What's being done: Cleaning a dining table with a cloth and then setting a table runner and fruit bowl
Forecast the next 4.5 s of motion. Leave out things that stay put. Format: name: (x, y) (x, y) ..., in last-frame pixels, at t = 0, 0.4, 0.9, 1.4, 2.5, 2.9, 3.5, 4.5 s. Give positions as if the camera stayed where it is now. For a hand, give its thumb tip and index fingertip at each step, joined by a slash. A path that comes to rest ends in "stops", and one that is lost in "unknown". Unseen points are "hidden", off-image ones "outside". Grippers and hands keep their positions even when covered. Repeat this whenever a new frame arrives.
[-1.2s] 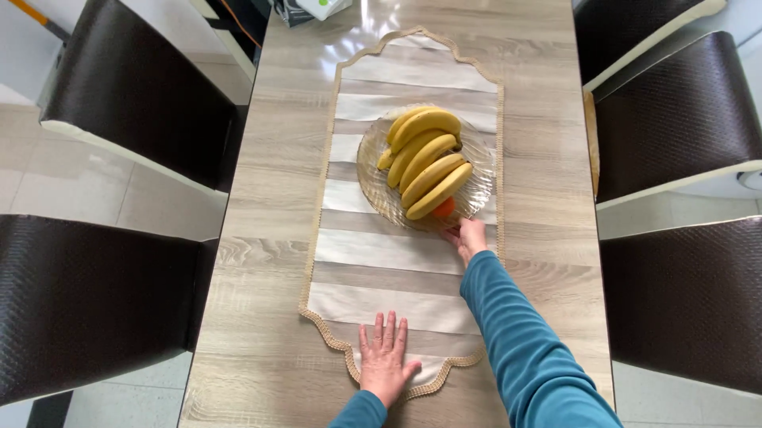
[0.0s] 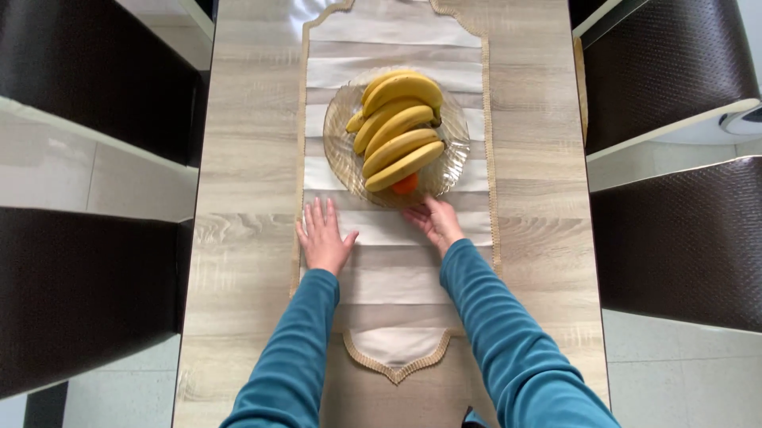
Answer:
glass fruit bowl with bananas and an orange: (396, 137) (399, 129) (403, 106) (399, 112) stops
striped table runner with beige trim: (395, 169) (398, 162) (407, 138) (399, 147) stops
left hand: (357, 235)/(330, 202) (362, 190)/(336, 167) (401, 220)/(370, 176) (387, 223)/(358, 182) (364, 340)/(329, 308) outside outside outside
right hand: (424, 192)/(421, 195) (418, 183)/(419, 185) (428, 162)/(430, 163) (421, 171)/(418, 179) (470, 327)/(488, 294) (477, 393)/(474, 372) outside outside

